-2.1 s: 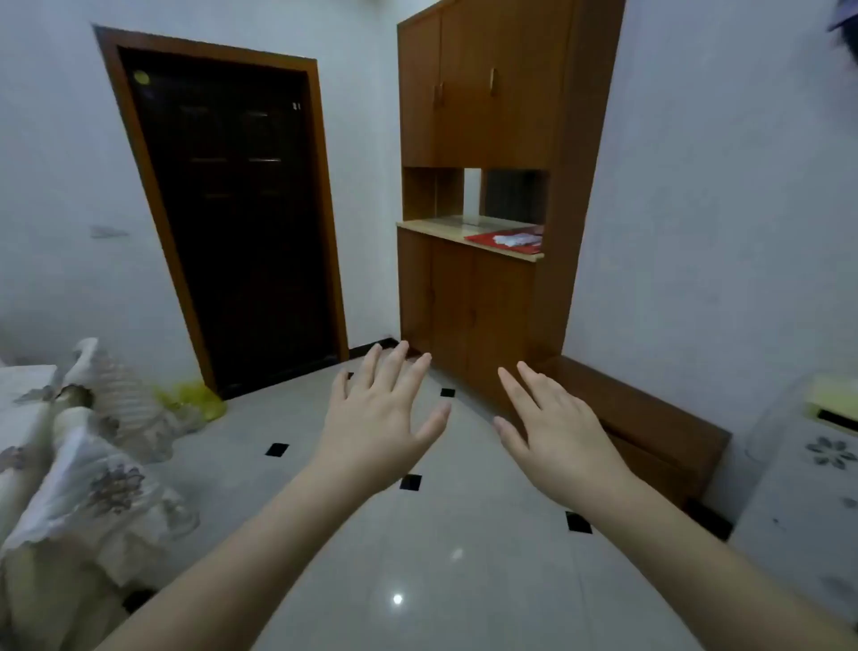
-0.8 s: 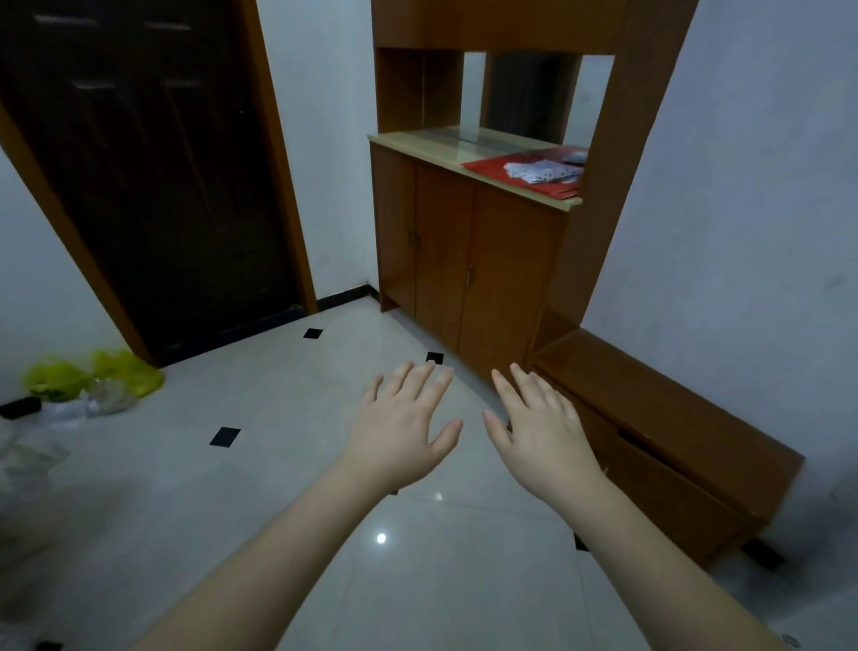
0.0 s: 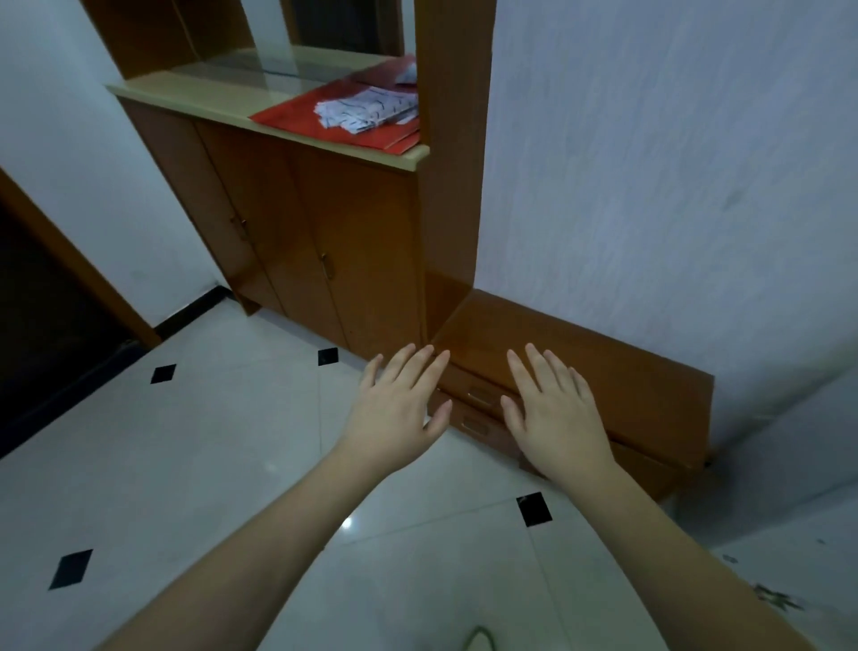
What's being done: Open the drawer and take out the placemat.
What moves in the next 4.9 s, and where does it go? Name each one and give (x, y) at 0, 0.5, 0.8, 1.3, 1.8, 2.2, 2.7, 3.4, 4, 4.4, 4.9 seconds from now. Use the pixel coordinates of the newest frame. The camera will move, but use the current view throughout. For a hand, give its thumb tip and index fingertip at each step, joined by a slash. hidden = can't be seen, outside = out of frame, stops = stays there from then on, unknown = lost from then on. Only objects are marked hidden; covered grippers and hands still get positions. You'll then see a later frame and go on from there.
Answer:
wooden drawer with metal handle: (477, 395) (477, 395) (477, 395) (477, 395) (477, 395) (477, 395) (480, 391) (468, 394) (459, 408) (457, 416) (449, 429)
left hand: (449, 398)/(441, 354) (460, 314)/(461, 283) (459, 300)/(467, 275) (471, 338)/(482, 318) (460, 382)/(469, 363) (461, 401)/(472, 385) (451, 401)/(468, 383) (440, 411)/(452, 399) (437, 422)/(440, 419) (432, 431)/(432, 431) (444, 431)/(437, 433)
right hand: (504, 394)/(513, 350) (491, 329)/(506, 298) (489, 307)/(508, 282) (489, 346)/(506, 325) (478, 390)/(492, 376) (473, 405)/(485, 393) (467, 420)/(482, 406) (476, 424)/(490, 410) (464, 450)/(477, 438) (463, 456)/(471, 450) (484, 448)/(489, 453)

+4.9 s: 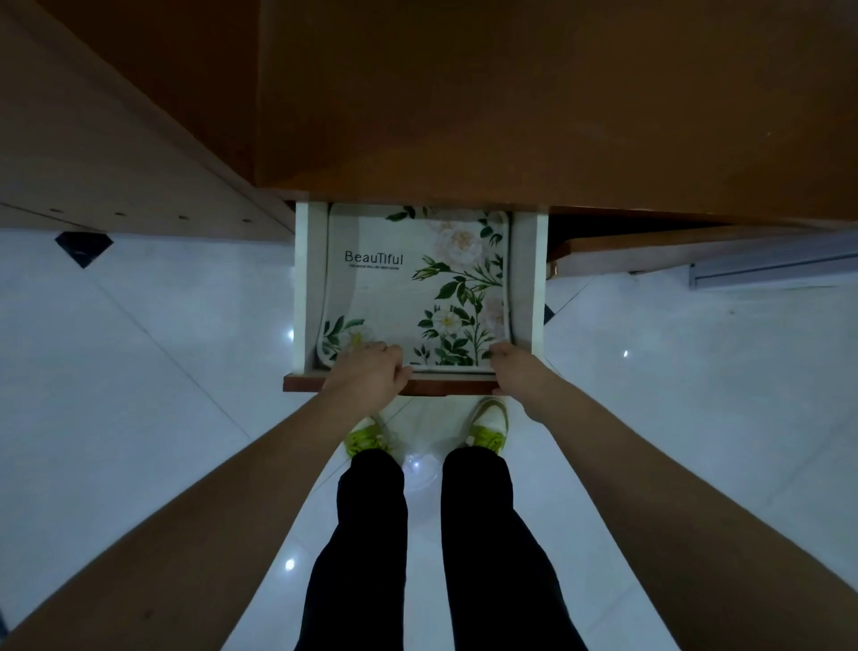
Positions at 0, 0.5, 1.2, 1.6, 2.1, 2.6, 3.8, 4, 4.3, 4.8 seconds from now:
white floral 'Beautiful' placemat: (416, 282) (421, 273) (422, 261) (421, 250) (421, 244) (418, 247) (418, 241) stops
stack of colorful floral placemats: hidden hidden (467, 329) (467, 329) (467, 329) (427, 314) (424, 300) (422, 298) (419, 299) (423, 289)
left hand: (408, 363)/(393, 366) (414, 364)/(415, 336) (402, 357)/(451, 326) (384, 340)/(434, 309) (395, 311)/(411, 286) (388, 347)/(397, 289) (374, 305)/(400, 279) (380, 299)/(420, 269) (386, 294)/(408, 283) (379, 319)/(405, 289)
right hand: (500, 365)/(504, 356) (495, 353)/(492, 349) (490, 291)/(489, 281) (511, 291)/(516, 286) (453, 359)/(439, 337) (466, 356)/(468, 361) (459, 345)/(448, 330) (447, 341)/(440, 332) (453, 330)/(449, 334) (465, 330)/(460, 325)

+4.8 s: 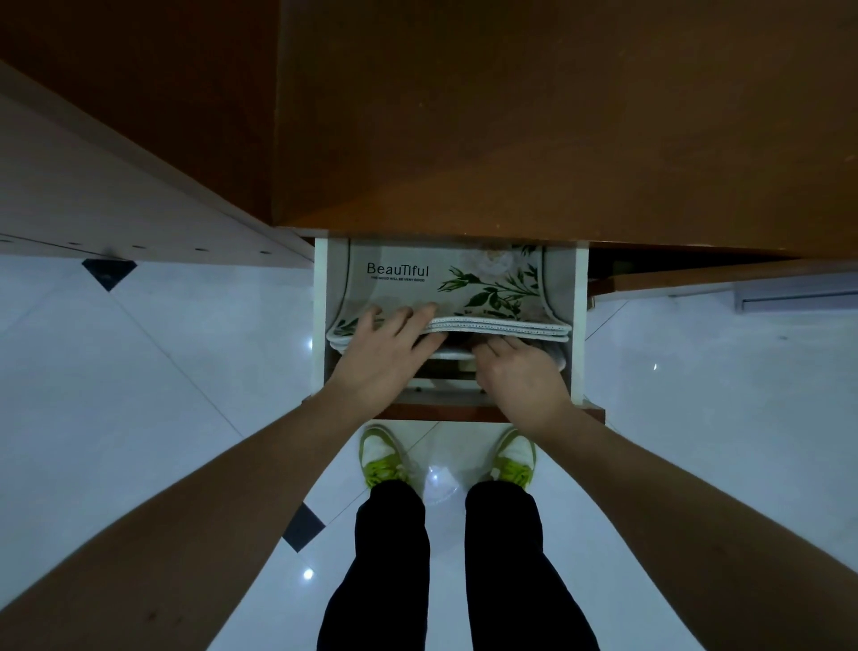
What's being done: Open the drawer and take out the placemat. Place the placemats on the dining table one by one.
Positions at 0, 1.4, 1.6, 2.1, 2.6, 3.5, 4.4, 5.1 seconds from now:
white floral 'Beautiful' placemat: (446, 287) (444, 376) (446, 390) (452, 401) (455, 462) hidden hidden hidden
stack of colorful floral placemats: (452, 348) (468, 495) (466, 534) (465, 551) outside hidden hidden hidden
left hand: (401, 361)/(428, 329) (390, 455)/(428, 408) (386, 479)/(417, 444) (371, 462)/(368, 449) (339, 467)/(347, 468) outside unknown
right hand: (494, 374)/(489, 370) (536, 420)/(535, 428) (539, 443)/(538, 449) (543, 461)/(541, 432) (567, 542)/(566, 488) unknown

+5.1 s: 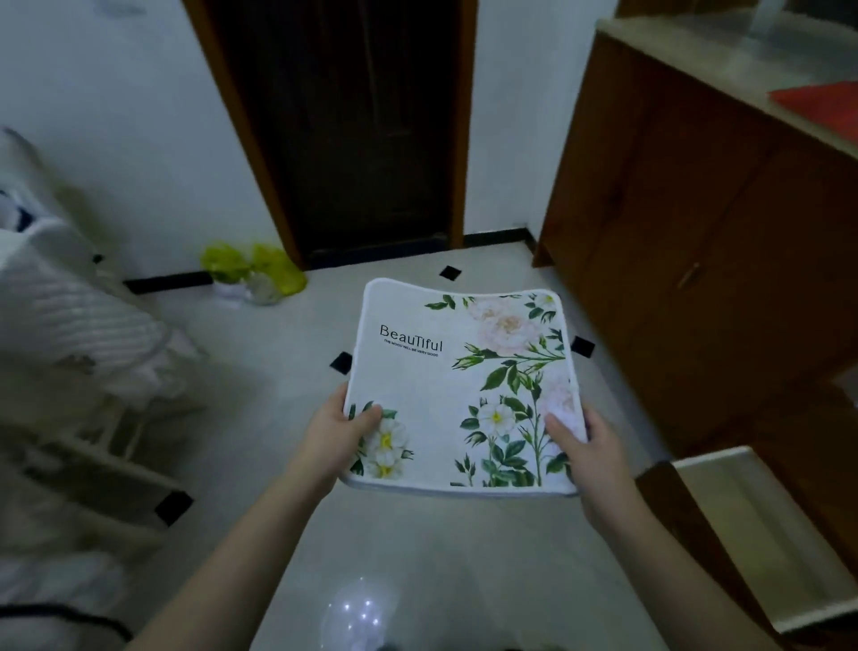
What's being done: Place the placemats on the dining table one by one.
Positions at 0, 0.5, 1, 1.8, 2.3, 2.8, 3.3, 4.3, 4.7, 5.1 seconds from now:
white floral 'Beautiful' placemat: (464, 385) (199, 435) (44, 531) outside hidden hidden hidden hidden outside outside
left hand: (377, 411)/(377, 391) (105, 527)/(88, 502) outside unknown
right hand: (546, 417)/(550, 400) (304, 419)/(300, 398) (166, 456)/(154, 434) outside unknown

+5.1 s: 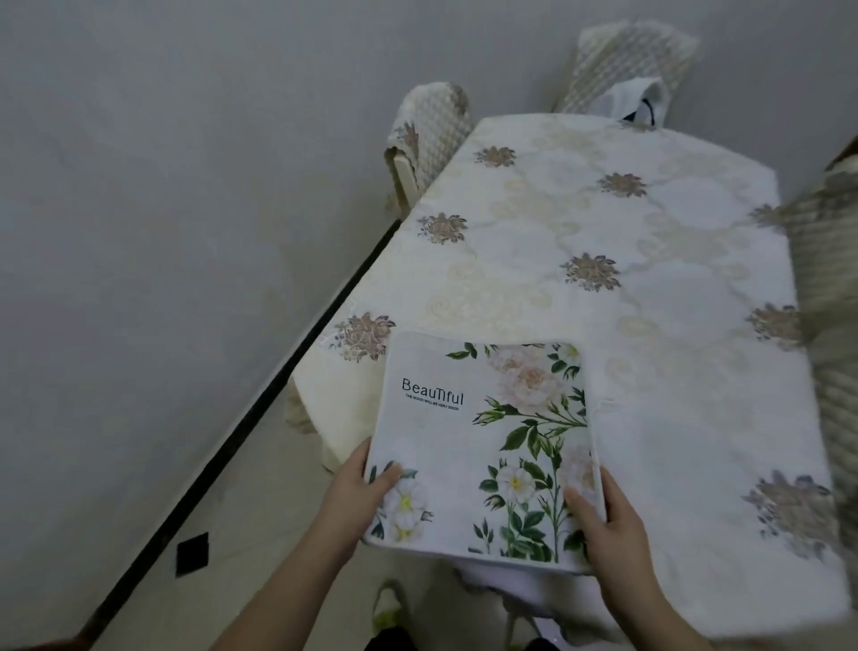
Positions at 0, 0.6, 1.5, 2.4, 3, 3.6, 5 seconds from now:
white floral 'Beautiful' placemat: (485, 446) (512, 447) (511, 467) (510, 468) (511, 467) (513, 474) (591, 562)
left hand: (397, 465)/(392, 437) (429, 442)/(432, 418) (424, 446)/(418, 418) (423, 449)/(414, 413) (429, 443)/(432, 403) (431, 442)/(433, 394) (509, 444)/(531, 408)
right hand: (569, 484)/(575, 457) (588, 521)/(599, 497) (574, 538)/(611, 525) (578, 520)/(632, 502) (584, 513)/(622, 478) (585, 525)/(631, 489) outside

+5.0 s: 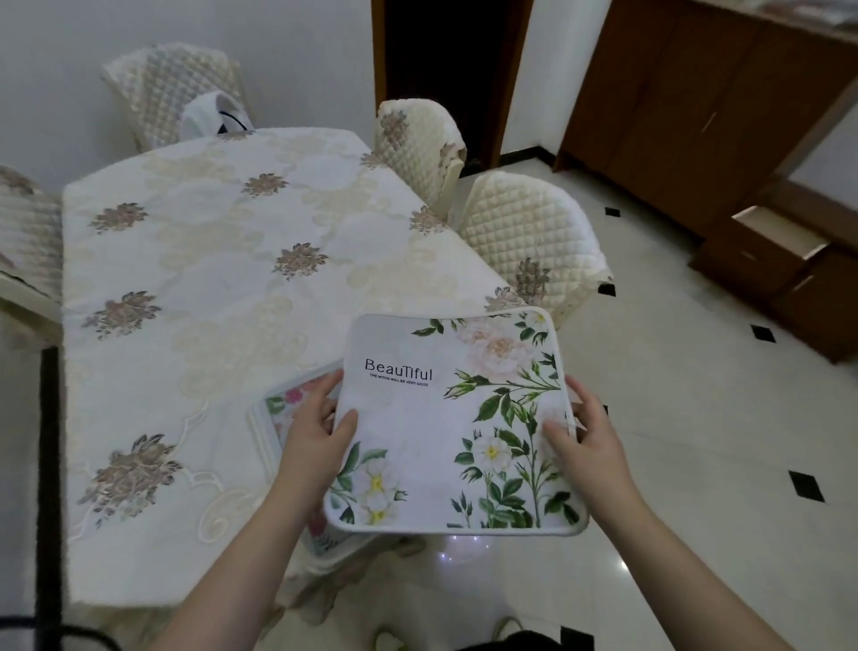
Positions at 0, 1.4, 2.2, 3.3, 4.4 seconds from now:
white floral 'Beautiful' placemat: (456, 420) (807, 452) (787, 312) (711, 206) (578, 148)
left hand: (354, 412)/(345, 372) (704, 401)/(705, 364) (708, 282)/(696, 256) (649, 199)/(638, 183) (546, 163)/(533, 148)
right hand: (545, 419)/(562, 378) outside outside (761, 209)/(774, 183) (597, 137)/(594, 115)

